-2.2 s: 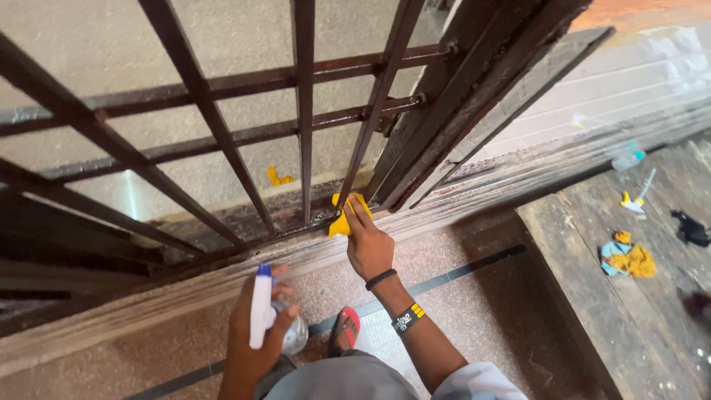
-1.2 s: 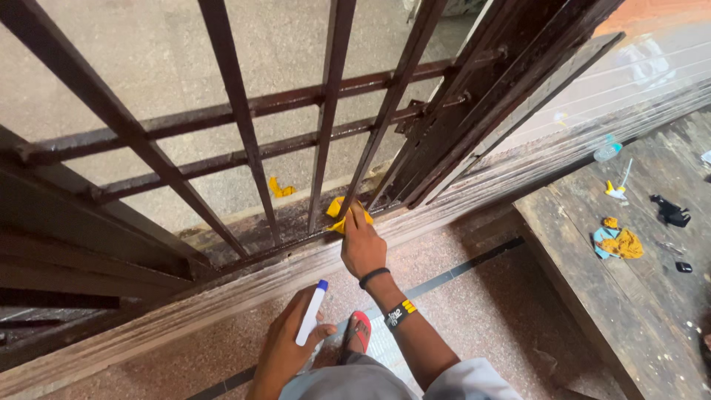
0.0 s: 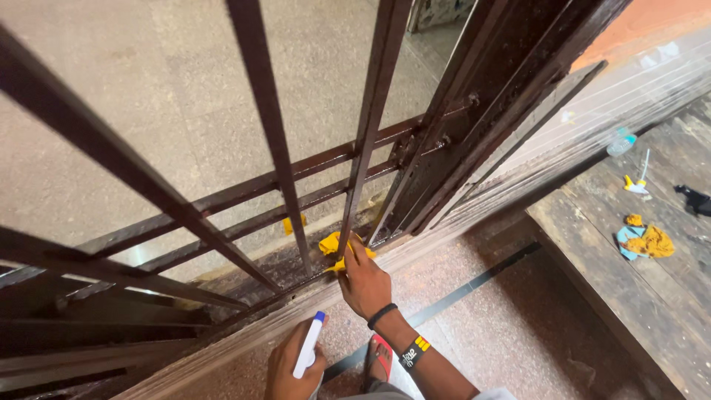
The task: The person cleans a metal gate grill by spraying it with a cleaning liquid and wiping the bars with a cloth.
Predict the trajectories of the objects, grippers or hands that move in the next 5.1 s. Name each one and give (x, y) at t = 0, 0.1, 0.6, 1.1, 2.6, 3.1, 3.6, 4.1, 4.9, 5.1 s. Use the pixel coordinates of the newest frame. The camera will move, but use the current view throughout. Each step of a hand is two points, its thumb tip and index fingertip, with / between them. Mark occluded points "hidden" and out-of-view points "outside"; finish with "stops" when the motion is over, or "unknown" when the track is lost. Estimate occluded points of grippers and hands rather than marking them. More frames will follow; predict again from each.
yellow wiping cloth: (339, 249) (337, 253) (338, 254) (339, 252) (315, 259) (311, 266) (320, 263) (341, 280) (363, 250) (352, 255)
clear spray bottle with white and blue nozzle: (308, 352) (307, 352) (308, 348) (308, 353) (316, 373) (308, 381) (297, 386) (285, 387) (285, 387) (282, 392)
left hand: (315, 348)/(320, 316) (315, 347)/(319, 315) (318, 345)/(318, 318) (316, 353)/(321, 321) (325, 374)/(320, 340) (316, 380)/(311, 347) (307, 386)/(307, 351) (297, 385)/(298, 352) (297, 387)/(305, 351) (295, 388)/(303, 356)
right hand: (340, 277)/(344, 238) (338, 283)/(343, 244) (348, 279)/(343, 250) (352, 278)/(341, 250) (323, 290)/(316, 258) (319, 289)/(314, 253) (329, 287)/(321, 252) (349, 306)/(343, 272) (344, 275)/(358, 257) (334, 282)/(349, 261)

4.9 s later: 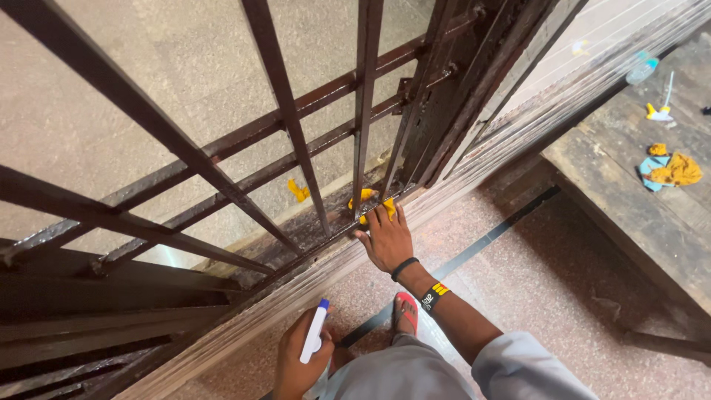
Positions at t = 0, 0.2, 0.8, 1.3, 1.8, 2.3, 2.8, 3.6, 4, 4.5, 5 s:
yellow wiping cloth: (372, 206) (361, 211) (307, 243) (264, 271) (286, 266) (351, 220) (368, 205) (277, 268) (267, 288) (241, 288) (245, 287)
clear spray bottle with white and blue nozzle: (313, 340) (310, 344) (276, 355) (254, 364) (250, 360) (262, 327) (262, 327) (249, 341) (242, 348) (240, 365) (245, 358)
left hand: (324, 339)/(327, 306) (322, 340)/(326, 310) (285, 351)/(290, 319) (264, 359)/(260, 327) (267, 352)/(261, 320) (273, 319)/(271, 288) (267, 317)/(268, 287) (260, 323)/(256, 297) (251, 330)/(246, 305) (249, 349)/(239, 325) (253, 341)/(244, 320)
right hand: (356, 232)/(368, 213) (347, 240)/(359, 218) (296, 279)/(308, 253) (263, 309)/(261, 278) (292, 297)/(280, 269) (352, 247)/(348, 222) (358, 235)/(367, 208) (262, 309)/(274, 270) (268, 316)/(252, 290) (256, 307)/(231, 271) (262, 309)/(234, 275)

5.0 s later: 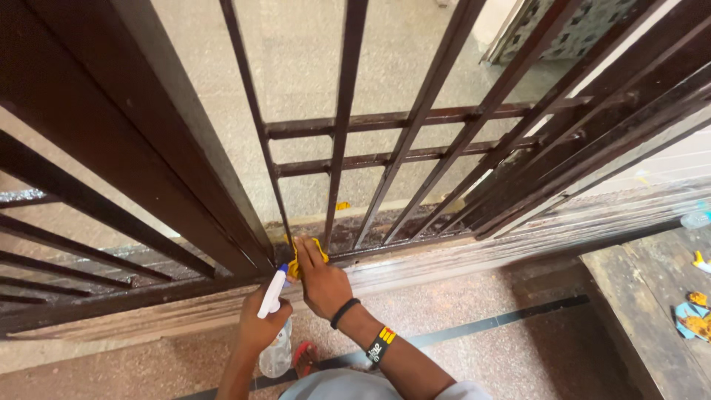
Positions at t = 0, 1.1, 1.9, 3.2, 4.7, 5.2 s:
yellow wiping cloth: (304, 252) (328, 244) (335, 250) (362, 236) (355, 237) (384, 246)
clear spray bottle with white and blue nozzle: (273, 317) (287, 315) (303, 315) (314, 317) (326, 321) (325, 320)
left hand: (286, 304)/(286, 282) (299, 303)/(301, 280) (316, 301)/(316, 279) (330, 306)/(331, 284) (340, 313)/(343, 289) (338, 315)/(341, 290)
right hand: (309, 278)/(301, 237) (330, 263)/(325, 228) (345, 282)/(334, 244) (353, 269)/(356, 230) (359, 261)/(352, 223) (391, 259)/(383, 236)

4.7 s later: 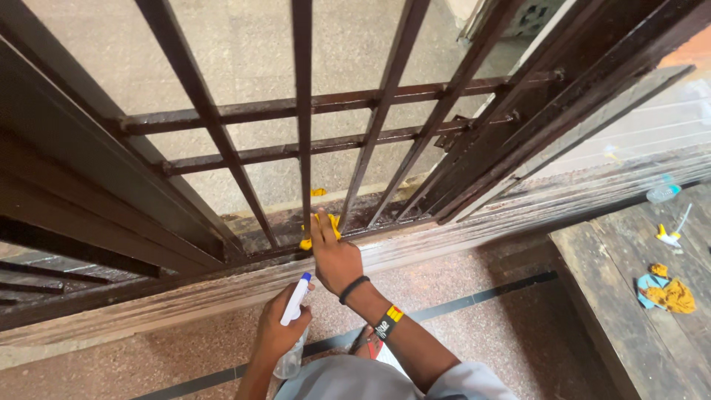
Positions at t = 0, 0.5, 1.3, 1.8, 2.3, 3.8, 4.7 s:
yellow wiping cloth: (320, 231) (348, 240) (362, 226) (351, 229) (345, 227) (383, 226) (371, 220)
clear spray bottle with white and blue nozzle: (292, 319) (292, 318) (300, 313) (298, 315) (302, 318) (307, 315) (308, 314)
left hand: (307, 310)/(309, 286) (305, 312)/(308, 286) (313, 308)/(317, 284) (313, 307)/(314, 283) (315, 308)/(317, 284) (320, 308)/(325, 283) (322, 307)/(326, 283)
right hand: (325, 256)/(316, 217) (357, 252)/(347, 229) (351, 261)/(355, 233) (340, 267)/(346, 228) (336, 264)/(342, 230) (389, 237)/(380, 211) (372, 239)/(365, 209)

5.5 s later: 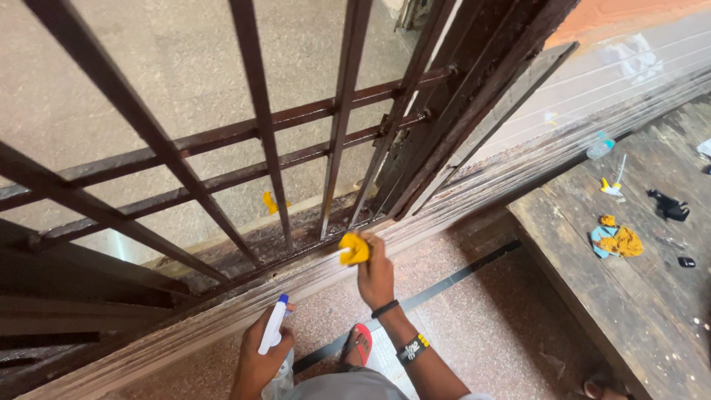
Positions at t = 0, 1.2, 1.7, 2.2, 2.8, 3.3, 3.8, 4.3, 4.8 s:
yellow wiping cloth: (353, 249) (343, 218) (360, 189) (375, 154) (354, 207) (355, 208) (335, 175) (341, 187) (340, 163)
clear spray bottle with white and blue nozzle: (276, 339) (275, 333) (274, 337) (276, 335) (275, 334) (275, 329) (263, 273) (301, 227) (309, 232)
left hand: (287, 333)/(290, 306) (292, 329)/(293, 303) (290, 331)/(290, 303) (291, 330)/(293, 301) (292, 326)/(293, 299) (292, 320)/(292, 291) (290, 256)/(277, 210) (314, 223)/(307, 178) (305, 242)/(305, 201)
right hand: (361, 255)/(362, 232) (348, 221)/(344, 212) (367, 193)/(358, 179) (369, 166)/(367, 146) (336, 208)/(345, 203) (341, 212)/(349, 203) (337, 180)/(331, 157) (339, 199)/(315, 208) (361, 176)/(320, 178)

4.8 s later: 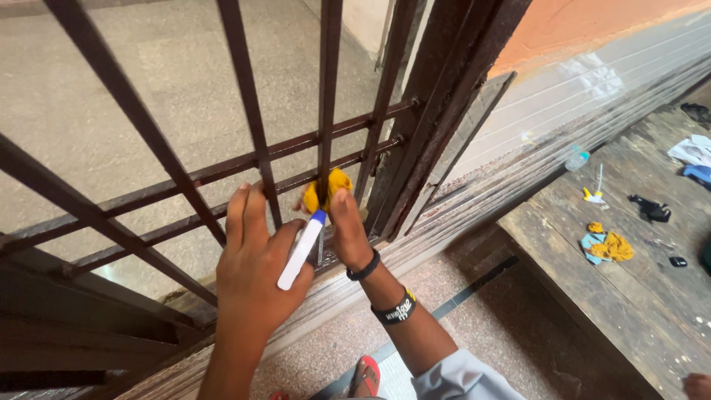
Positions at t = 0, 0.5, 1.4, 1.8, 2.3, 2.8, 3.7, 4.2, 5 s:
yellow wiping cloth: (327, 189) (326, 238) (319, 252) (306, 256) (273, 215) (279, 258) (286, 229) (290, 276) (296, 279)
clear spray bottle with white and blue nozzle: (301, 253) (298, 256) (298, 252) (264, 281) (240, 265) (246, 261) (253, 257) stops
left hand: (298, 263)/(295, 224) (297, 265)/(294, 228) (296, 263)/(292, 235) (277, 279)/(269, 238) (247, 265)/(237, 237) (252, 266)/(243, 234) (256, 270)/(245, 242) stops
right hand: (346, 199)/(310, 205) (324, 236)/(308, 242) (320, 266)/(323, 250) (310, 273)/(311, 242) (284, 221)/(267, 220) (291, 256)/(271, 251) (288, 232)/(281, 224) (289, 277)/(289, 265) (309, 295)/(296, 269)

